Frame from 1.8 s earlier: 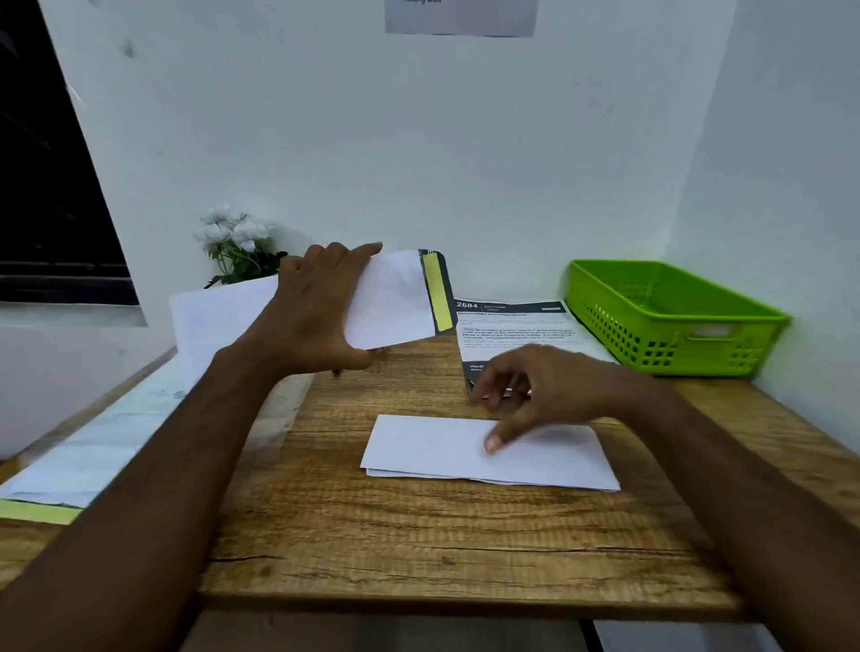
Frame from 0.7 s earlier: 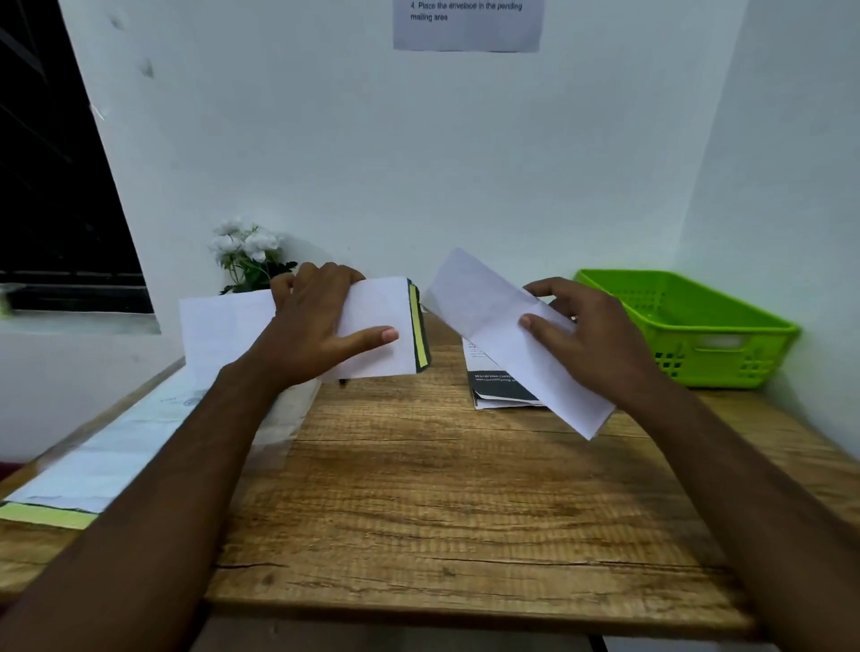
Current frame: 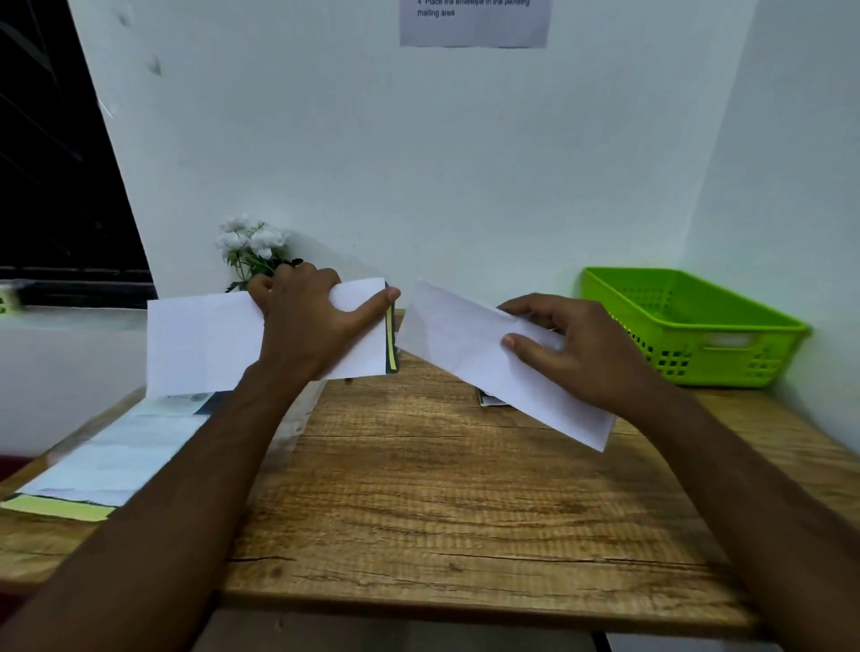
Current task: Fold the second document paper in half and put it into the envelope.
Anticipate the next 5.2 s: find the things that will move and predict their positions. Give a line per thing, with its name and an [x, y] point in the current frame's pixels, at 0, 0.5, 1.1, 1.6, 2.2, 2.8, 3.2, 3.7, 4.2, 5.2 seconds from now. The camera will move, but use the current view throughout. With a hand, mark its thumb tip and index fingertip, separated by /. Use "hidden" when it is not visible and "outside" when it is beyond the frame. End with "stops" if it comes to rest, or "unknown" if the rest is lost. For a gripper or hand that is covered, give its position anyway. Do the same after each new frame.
white envelope: [269, 336] [300, 353] [315, 358] [333, 366] [346, 361] [346, 370] [351, 367] [364, 364] [379, 354] [336, 339]
folded white document: [511, 364] [516, 363] [543, 387] [541, 398] [546, 398] [546, 394] [530, 408] [522, 406] [539, 400] [546, 325]
left hand: [390, 288]/[333, 317] [397, 304]/[366, 318] [380, 304]/[399, 313] [402, 316]/[416, 326] [408, 316]/[424, 329] [456, 337]/[413, 345] [452, 335]/[420, 336] [456, 329]/[430, 327] [474, 409]/[467, 300] [432, 371]/[417, 279]
right hand: [506, 337]/[493, 312] [508, 334]/[497, 315] [531, 366]/[515, 343] [498, 363]/[494, 362] [505, 360]/[498, 359] [500, 356]/[506, 362] [474, 363]/[473, 371] [465, 367]/[461, 367] [476, 356]/[477, 349] [535, 288]/[537, 269]

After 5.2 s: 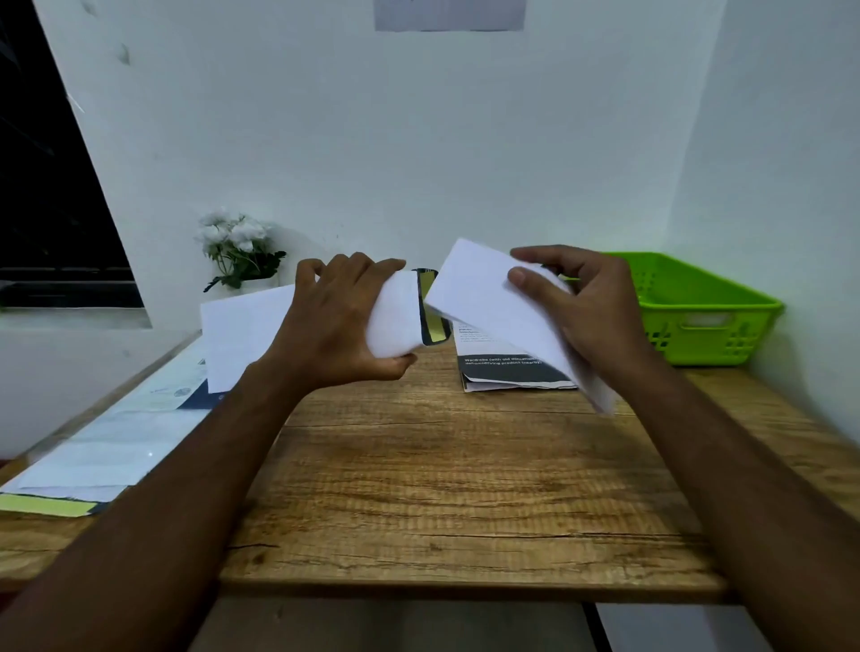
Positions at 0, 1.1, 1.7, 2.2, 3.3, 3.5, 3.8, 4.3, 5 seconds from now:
white envelope: [316, 329] [341, 354] [306, 337] [309, 343] [333, 344] [330, 342] [327, 343] [343, 343] [395, 321]
folded white document: [524, 309] [512, 360] [466, 327] [432, 325] hidden hidden hidden hidden hidden
left hand: [413, 358]/[396, 267] [448, 403]/[444, 291] [416, 371]/[401, 265] [422, 376]/[405, 268] [453, 364]/[419, 253] [452, 356]/[419, 249] [455, 355]/[415, 246] [479, 341]/[439, 240] [463, 218]/[465, 223]
right hand: [512, 272]/[514, 253] [465, 336]/[474, 308] [551, 345]/[549, 328] [513, 312]/[524, 299] [456, 348]/[466, 308] [461, 336]/[462, 291] [465, 317]/[454, 295] [459, 326]/[465, 319] [499, 288]/[498, 281]

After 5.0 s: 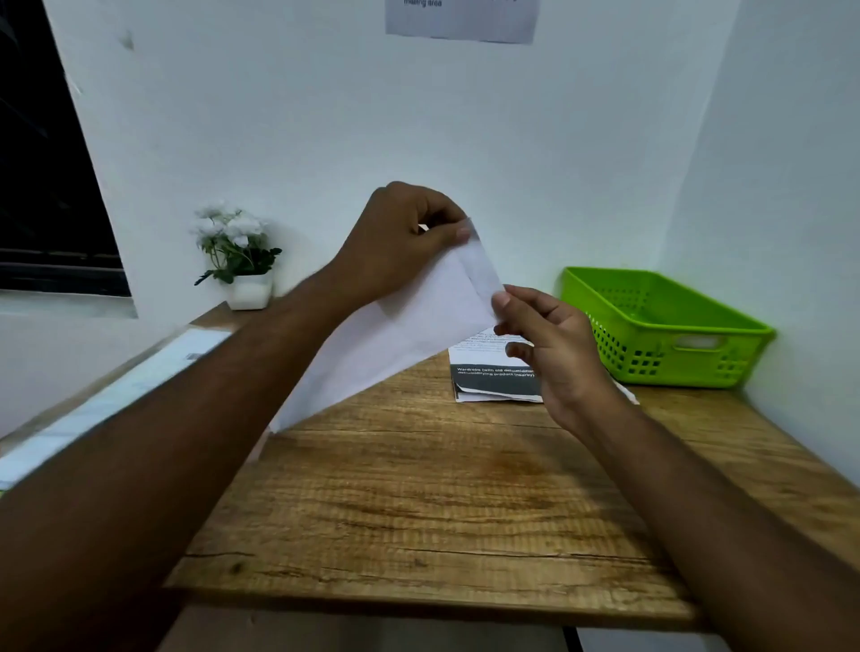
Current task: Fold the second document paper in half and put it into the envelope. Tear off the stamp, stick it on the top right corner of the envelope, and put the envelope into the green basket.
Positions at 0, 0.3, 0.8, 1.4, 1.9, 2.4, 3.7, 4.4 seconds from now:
white envelope: [390, 327] [398, 284] [447, 329] [480, 403] [493, 446] [503, 453] [481, 444] [481, 444]
roll of stamps: hidden hidden [357, 342] [357, 342] [357, 342] [357, 342] [375, 336] [404, 344]
left hand: [465, 228]/[467, 233] [417, 139]/[425, 138] [334, 240]/[338, 238] [401, 392]/[371, 412] [391, 447]/[407, 415] [421, 449]/[447, 415] [389, 345]/[363, 335] [419, 366]/[427, 330]
right hand: [497, 300]/[496, 292] [457, 335]/[447, 320] [507, 349]/[510, 329] [577, 399]/[561, 393] [544, 490]/[551, 461] [497, 470]/[464, 428] [424, 368]/[423, 372] [414, 348]/[423, 337]

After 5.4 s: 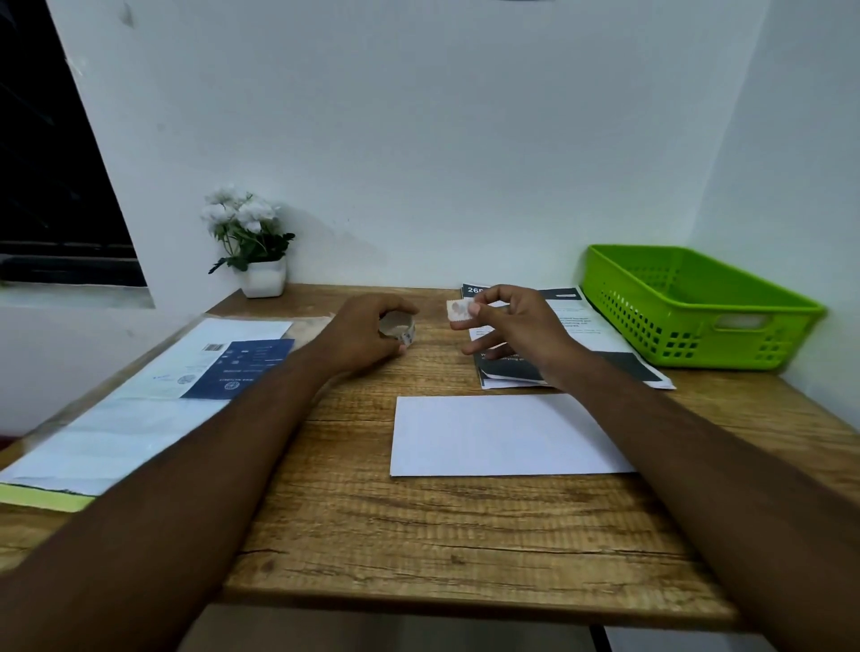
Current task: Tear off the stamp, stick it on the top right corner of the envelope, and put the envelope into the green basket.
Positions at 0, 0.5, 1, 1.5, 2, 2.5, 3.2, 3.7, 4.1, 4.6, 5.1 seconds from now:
white envelope: [517, 434] [517, 434] [517, 434] [517, 434] [517, 434] [517, 434] [517, 434] [517, 434] [529, 442] [487, 425] [446, 424]
stamp with red flower: [460, 311] [452, 313] [442, 301] [451, 310] [450, 311] [455, 319] [460, 300] [523, 293] [619, 365] [603, 380] [558, 385]
left hand: [404, 349]/[418, 310] [401, 333]/[397, 286] [435, 295]/[437, 302] [434, 300]/[443, 308] [434, 302]/[442, 300] [452, 308]/[454, 303] [453, 318]/[455, 279] [525, 383]/[507, 378] [553, 452]/[546, 398] [497, 423]/[509, 383] [536, 368]/[541, 358]
right hand: [470, 302]/[473, 308] [460, 315]/[464, 312] [451, 298]/[453, 307] [452, 313]/[458, 308] [455, 319]/[452, 315] [455, 312]/[455, 310] [470, 289]/[465, 297] [523, 290]/[524, 288] [621, 363]/[613, 366] [603, 369]/[594, 375] [564, 374]/[553, 375]

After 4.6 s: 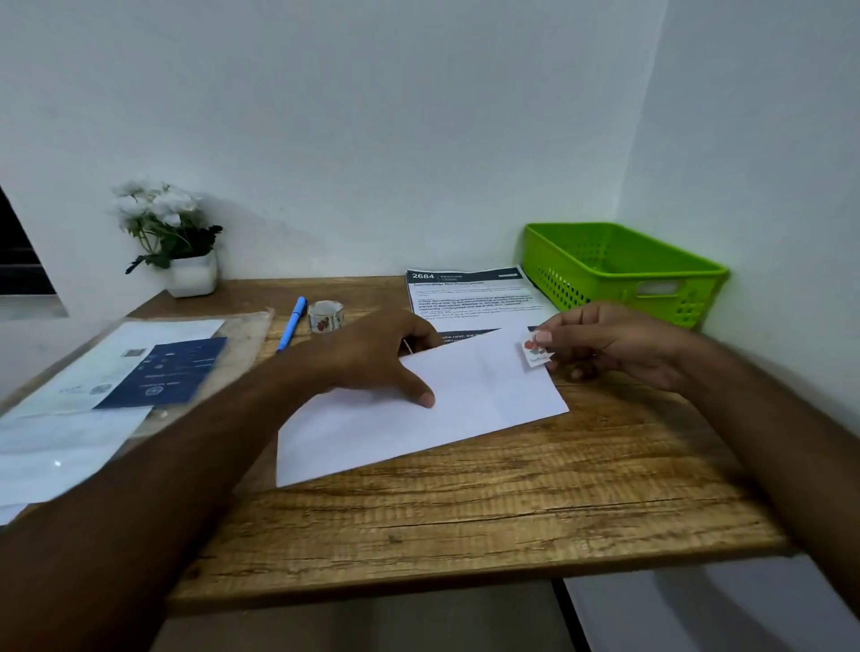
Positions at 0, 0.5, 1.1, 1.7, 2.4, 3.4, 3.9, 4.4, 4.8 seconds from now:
white envelope: [417, 403] [374, 406] [370, 403] [373, 406] [365, 403] [359, 401] [361, 400] [347, 399] [338, 399]
stamp with red flower: [536, 351] [491, 358] [479, 343] [482, 343] [475, 344] [474, 346] [475, 348] [472, 349] [463, 349]
left hand: [436, 402]/[447, 361] [471, 344]/[476, 335] [458, 326]/[472, 317] [458, 327]/[475, 320] [465, 327]/[473, 325] [468, 330]/[468, 322] [462, 328]/[470, 323] [473, 321]/[467, 326] [462, 317]/[467, 308]
right hand: [536, 341]/[528, 347] [495, 347]/[487, 350] [481, 337]/[485, 333] [476, 335]/[484, 332] [471, 334]/[476, 328] [466, 333]/[473, 334] [465, 339]/[499, 310] [462, 350]/[473, 363] [465, 361]/[463, 362]

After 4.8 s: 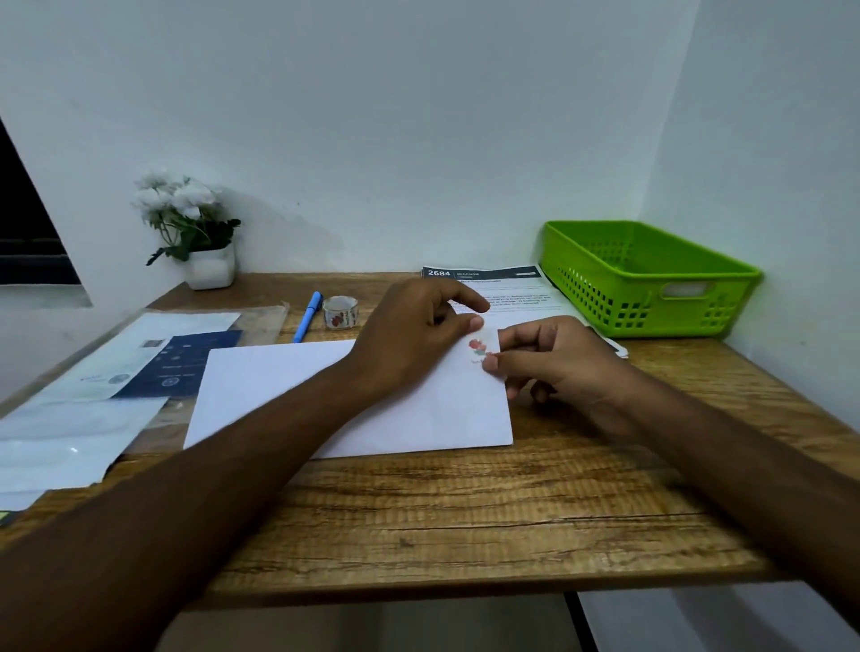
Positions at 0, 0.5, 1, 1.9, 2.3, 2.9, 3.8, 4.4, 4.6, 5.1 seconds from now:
white envelope: [352, 397] [367, 386] [459, 307] [452, 214] [475, 207] [477, 209] [601, 223] [689, 266] [674, 265] [674, 272]
stamp with red flower: [480, 348] [490, 341] [551, 282] [540, 295] [533, 312] [538, 316] [657, 283] hidden hidden hidden
left hand: [480, 316]/[485, 307] [467, 285]/[469, 280] [512, 372]/[504, 396] [459, 308]/[457, 278] [460, 306]/[468, 275] [459, 307]/[467, 276] [577, 281]/[567, 252] [679, 265]/[645, 281] [682, 257]/[633, 285] [646, 268]/[644, 278]
right hand: [482, 361]/[479, 362] [498, 324]/[490, 337] [566, 271]/[554, 271] [525, 295]/[522, 292] [518, 309]/[510, 309] [513, 320]/[513, 314] [670, 265]/[661, 249] [755, 242]/[736, 244] [735, 255]/[735, 252] [712, 272]/[714, 273]

